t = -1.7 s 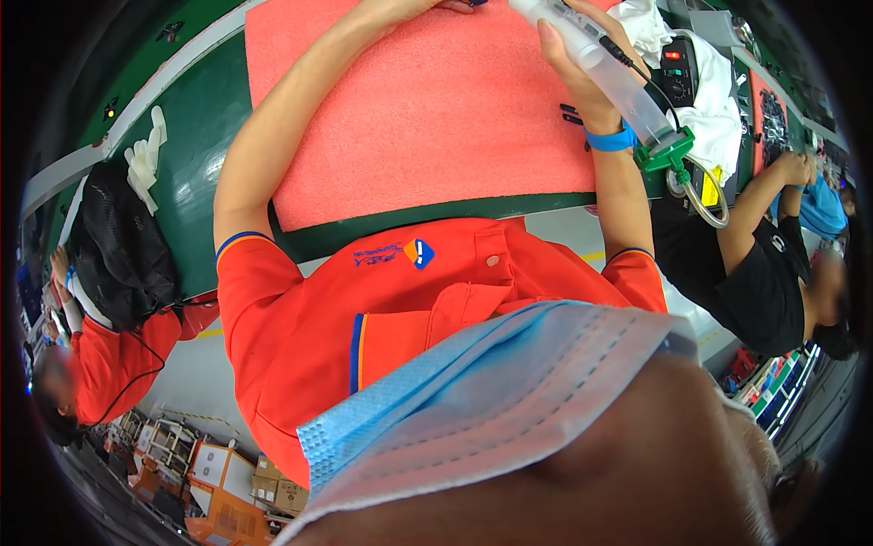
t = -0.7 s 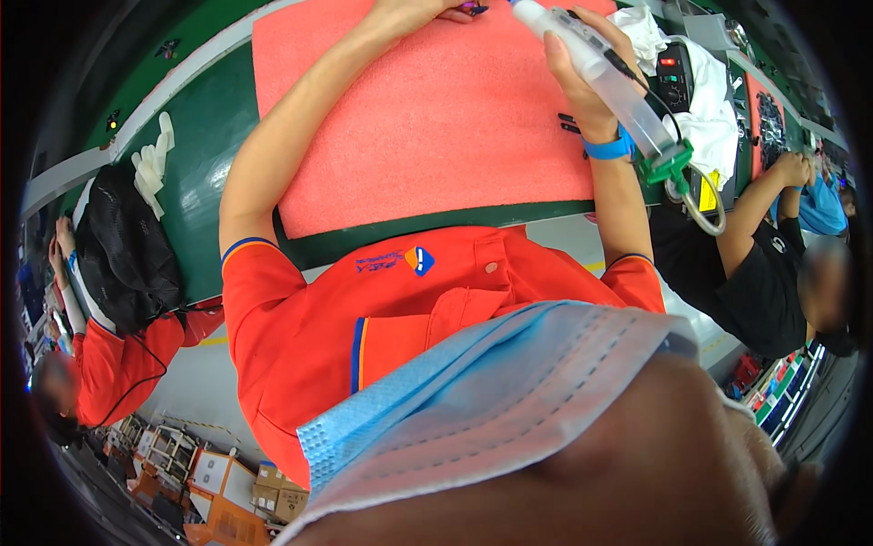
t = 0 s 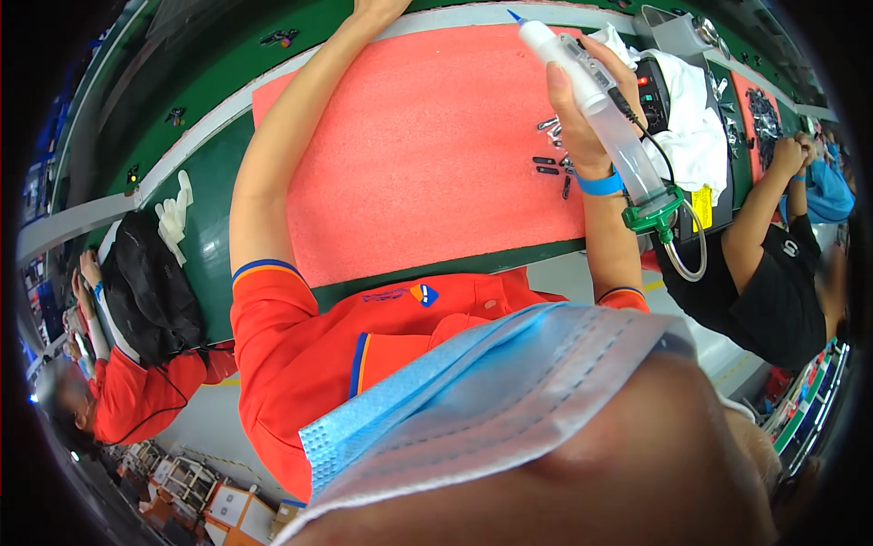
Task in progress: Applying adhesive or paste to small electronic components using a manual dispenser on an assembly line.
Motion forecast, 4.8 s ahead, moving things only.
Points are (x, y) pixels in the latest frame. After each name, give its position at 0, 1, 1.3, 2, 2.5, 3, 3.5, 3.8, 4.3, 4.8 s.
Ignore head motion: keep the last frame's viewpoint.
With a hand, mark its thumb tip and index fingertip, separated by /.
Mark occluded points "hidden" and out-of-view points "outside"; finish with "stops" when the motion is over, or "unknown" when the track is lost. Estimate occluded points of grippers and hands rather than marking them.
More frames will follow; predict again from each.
glue dispenser syringe with green cap: (603, 116) (609, 122) (589, 120) (583, 116) (584, 114) (595, 105) (601, 104) (612, 124) (596, 124) (583, 119)
small black electronic component: hidden (486, 45) (470, 58) hidden hidden hidden hidden hidden (460, 70) (462, 73)
left hand: outside (447, 24)/(450, 33) (449, 57)/(452, 60) (449, 56)/(450, 57) (450, 56)/(451, 57) (453, 58)/(453, 58) (452, 57)/(454, 56) (442, 51)/(459, 49) (449, 53)/(462, 54) (452, 55)/(464, 57)
right hand: (536, 67)/(581, 36) (536, 73)/(565, 41) (517, 83)/(541, 51) (509, 82)/(526, 54) (508, 81)/(525, 56) (518, 77)/(534, 56) (530, 75)/(556, 52) (552, 87)/(598, 54) (524, 86)/(546, 56) (511, 85)/(525, 57)

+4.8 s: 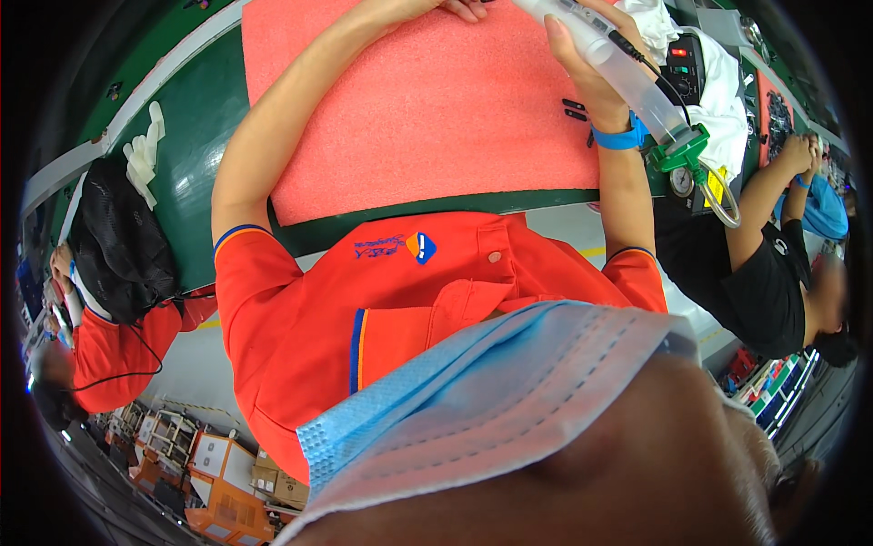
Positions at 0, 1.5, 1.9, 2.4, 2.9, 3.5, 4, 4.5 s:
glue dispenser syringe with green cap: (621, 71) (642, 72) (646, 69) (661, 64) (651, 67) (632, 67) (618, 64) (614, 61)
right hand: (547, 21)/outside (588, 17)/(641, 1) (587, 14)/outside (616, 5)/(669, 1) (599, 10)/outside (559, 18)/outside (539, 13)/outside (535, 14)/outside

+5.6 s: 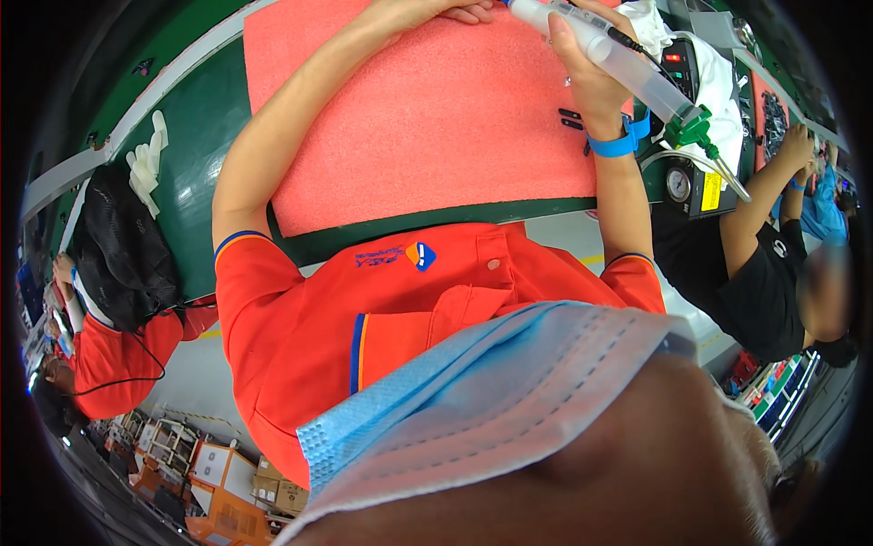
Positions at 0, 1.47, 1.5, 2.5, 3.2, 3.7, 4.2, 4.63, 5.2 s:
glue dispenser syringe with green cap: (621, 63) (614, 79) (612, 79) (608, 73) (677, 80) (742, 101) (731, 93) (714, 75) (720, 88)
small white wiping cloth: (642, 23) (642, 23) (642, 23) (642, 23) (642, 23) (642, 23) (644, 34) (641, 31) (603, 7)
left hand: outside outside outside outside outside outside outside (615, 4)/outside outside
right hand: (547, 24)/(567, 5) (543, 33)/(565, 6) (544, 33)/(565, 6) (539, 31)/(561, 5) (646, 21)/(681, 18) (729, 60)/(734, 67) (704, 53)/(702, 60) (682, 27)/(684, 26) (689, 31)/(680, 22)

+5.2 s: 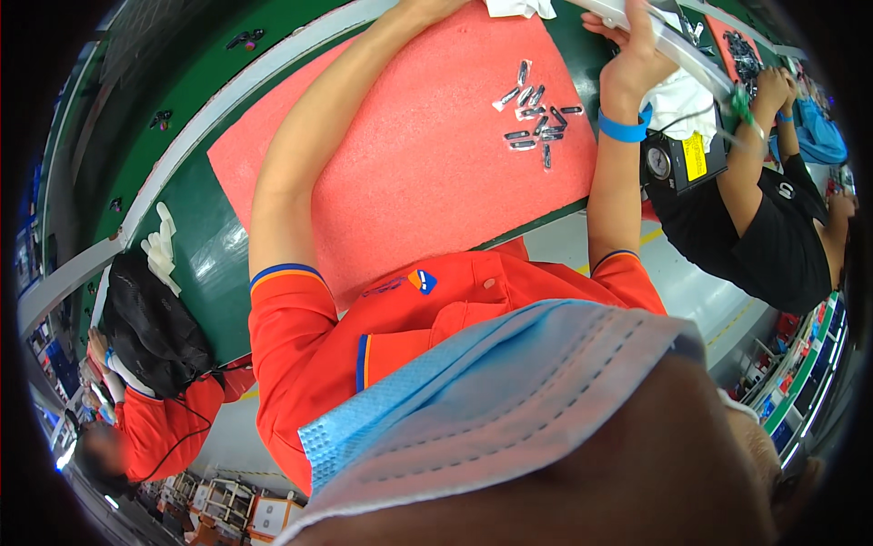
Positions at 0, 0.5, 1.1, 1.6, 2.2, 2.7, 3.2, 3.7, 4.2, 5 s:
glue dispenser syringe with green cap: (671, 45) (675, 60) (656, 40) (648, 35) (624, 51) (608, 42) (575, 60) (566, 58) stops
pink foam mat: (415, 142) (415, 142) (395, 152) (396, 132) (388, 157) stops
left hand: outside outside (374, 78)/(358, 26) (390, 11)/outside outside (403, 33)/(401, 38) (410, 36)/(410, 32) (410, 38)/(419, 31) stops
right hand: outside (643, 15)/(646, 4) outside outside (580, 4)/outside (544, 3)/outside (489, 40)/(501, 12) (483, 39)/(496, 13) (479, 37)/(490, 15) (475, 39)/(491, 17)

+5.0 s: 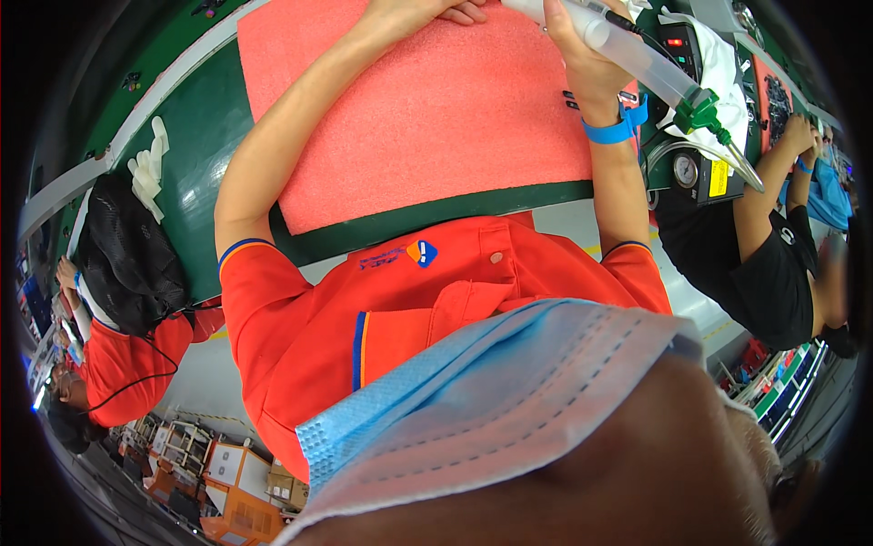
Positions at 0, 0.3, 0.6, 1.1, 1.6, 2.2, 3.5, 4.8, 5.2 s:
glue dispenser syringe with green cap: (623, 48) (624, 46) (624, 43) (651, 58) (645, 62) (618, 53) (617, 51) (637, 51) (628, 50)
small black electronic component: hidden hidden hidden outside outside (469, 0) outside hidden hidden
right hand: (541, 6)/outside (541, 6)/outside (541, 7)/outside (591, 9)/outside (581, 17)/outside (538, 12)/outside (538, 12)/outside outside outside

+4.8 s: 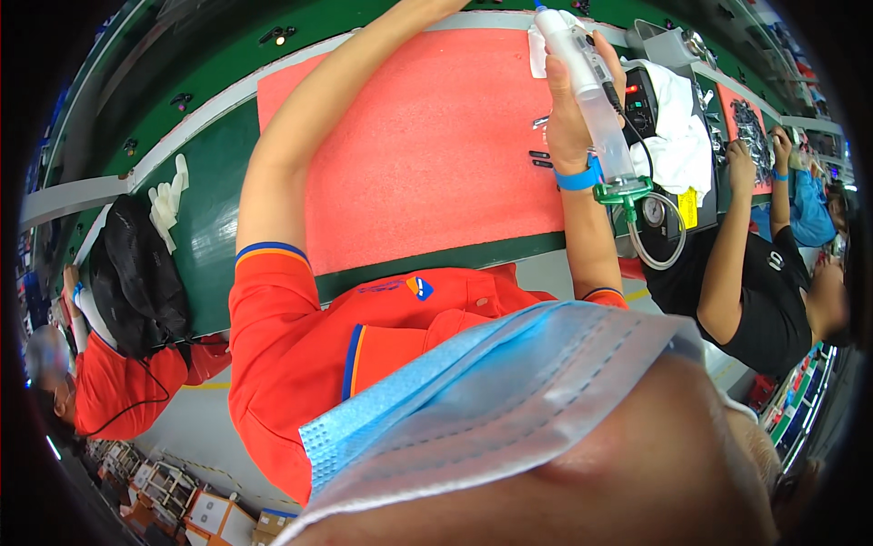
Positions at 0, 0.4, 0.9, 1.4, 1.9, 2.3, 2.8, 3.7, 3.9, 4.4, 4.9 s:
glue dispenser syringe with green cap: (592, 104) (584, 105) (584, 107) (584, 114) (580, 112) (571, 106) (567, 103) (568, 101) (568, 99) (576, 121) (611, 123)
left hand: outside outside (431, 49)/(434, 60) (443, 62)/(448, 78) (441, 62)/(446, 72) (442, 61)/(445, 73) (442, 63)/(446, 74) (442, 64)/(447, 76) (441, 63)/(444, 77) (441, 58)/(440, 74) (445, 46)/(449, 56)
right hand: (543, 59)/(592, 37) (533, 62)/(575, 39) (508, 75)/(539, 42) (511, 85)/(534, 55) (508, 81)/(529, 55) (500, 80)/(515, 56) (496, 80)/(511, 57) (497, 78)/(513, 59) (497, 76)/(513, 57) (507, 72)/(533, 46) (551, 81)/(585, 57)

